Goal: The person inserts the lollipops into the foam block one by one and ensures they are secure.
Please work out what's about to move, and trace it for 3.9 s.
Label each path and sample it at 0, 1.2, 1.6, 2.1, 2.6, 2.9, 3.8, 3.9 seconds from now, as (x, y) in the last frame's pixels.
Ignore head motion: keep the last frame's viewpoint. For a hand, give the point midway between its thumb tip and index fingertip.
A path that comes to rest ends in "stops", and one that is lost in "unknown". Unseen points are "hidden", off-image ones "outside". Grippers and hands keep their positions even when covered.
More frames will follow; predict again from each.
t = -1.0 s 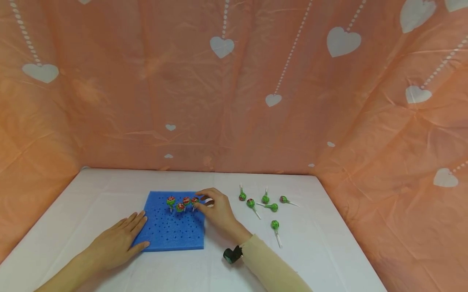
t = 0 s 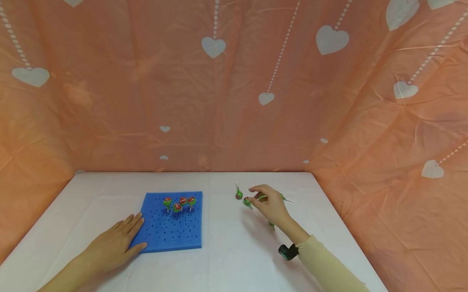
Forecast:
green and red lollipop: (271, 225) (271, 221) (270, 221) (268, 219) (260, 212) (250, 205) (206, 198) (199, 200)
right hand: (245, 196) (267, 219) (266, 219) (265, 215) (255, 211) (246, 205) (203, 198) (196, 200)

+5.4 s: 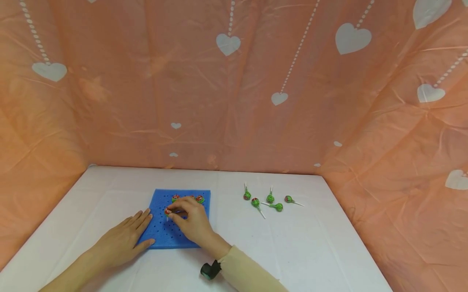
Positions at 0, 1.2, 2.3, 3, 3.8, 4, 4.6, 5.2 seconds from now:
right hand: (165, 212) (164, 214) (184, 211) (225, 200) (255, 199) (255, 200) (251, 201) (251, 202)

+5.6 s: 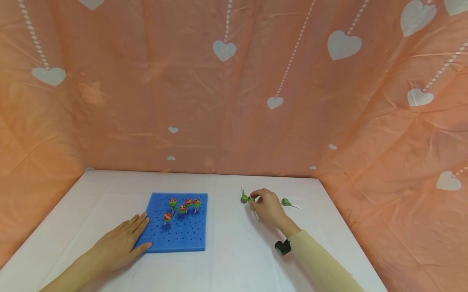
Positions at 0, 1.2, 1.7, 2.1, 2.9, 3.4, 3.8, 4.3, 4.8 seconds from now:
green and red lollipop: (252, 200) (225, 202) (210, 206) (197, 210) (182, 215) (177, 216) (175, 216) stops
right hand: (247, 200) (222, 201) (206, 206) (193, 211) (178, 215) (173, 217) (171, 217) stops

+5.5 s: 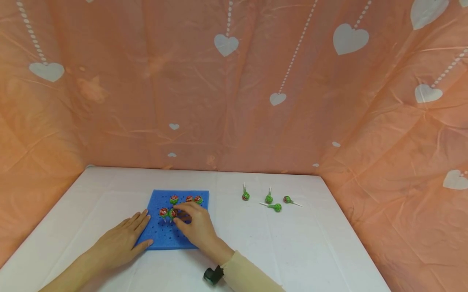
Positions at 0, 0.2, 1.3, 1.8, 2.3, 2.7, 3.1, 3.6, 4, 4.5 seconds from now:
right hand: (170, 213) (174, 213) (223, 195) (239, 192) (243, 195) (242, 199) (242, 199) (242, 199) (242, 196) (235, 196)

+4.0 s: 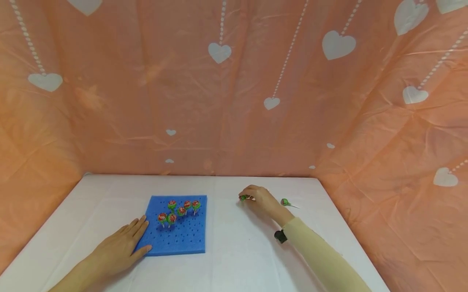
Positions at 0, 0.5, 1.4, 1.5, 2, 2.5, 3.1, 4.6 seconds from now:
green and red lollipop: (243, 198) (236, 198) (215, 208) (213, 209) (200, 213) (187, 217) (183, 220) (179, 221)
right hand: (239, 200) (232, 199) (212, 208) (209, 209) (197, 213) (183, 218) (178, 219) (175, 220)

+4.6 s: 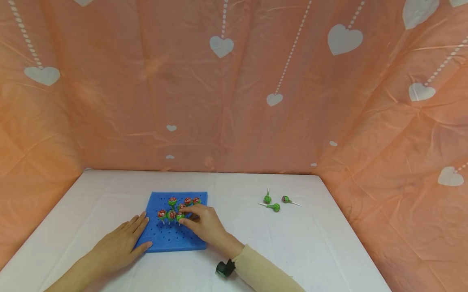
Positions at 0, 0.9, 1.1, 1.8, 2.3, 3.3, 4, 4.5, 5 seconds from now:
right hand: (176, 217) (192, 213) (200, 211) (240, 200) (266, 197) (277, 204) (273, 208) (275, 206) (273, 200)

